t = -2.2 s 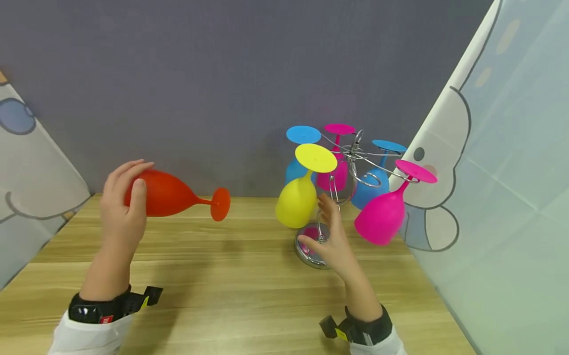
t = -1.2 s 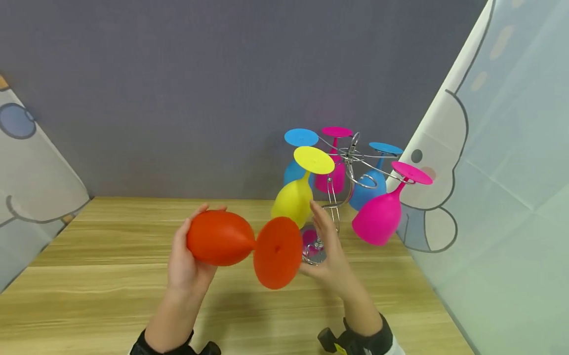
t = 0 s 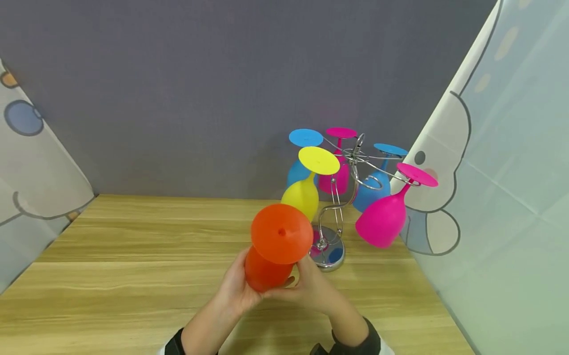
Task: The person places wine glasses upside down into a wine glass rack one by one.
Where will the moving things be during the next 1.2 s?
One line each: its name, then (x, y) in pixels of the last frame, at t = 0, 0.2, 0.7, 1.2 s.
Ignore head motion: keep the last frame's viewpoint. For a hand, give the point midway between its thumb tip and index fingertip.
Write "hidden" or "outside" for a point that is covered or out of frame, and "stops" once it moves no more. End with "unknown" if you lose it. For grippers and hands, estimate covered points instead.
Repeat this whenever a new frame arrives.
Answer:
red wine glass: (274, 254) (273, 255) (278, 252) (329, 227)
left hand: (264, 244) (263, 244) (265, 244) (215, 217)
right hand: (265, 273) (263, 273) (267, 269) (318, 241)

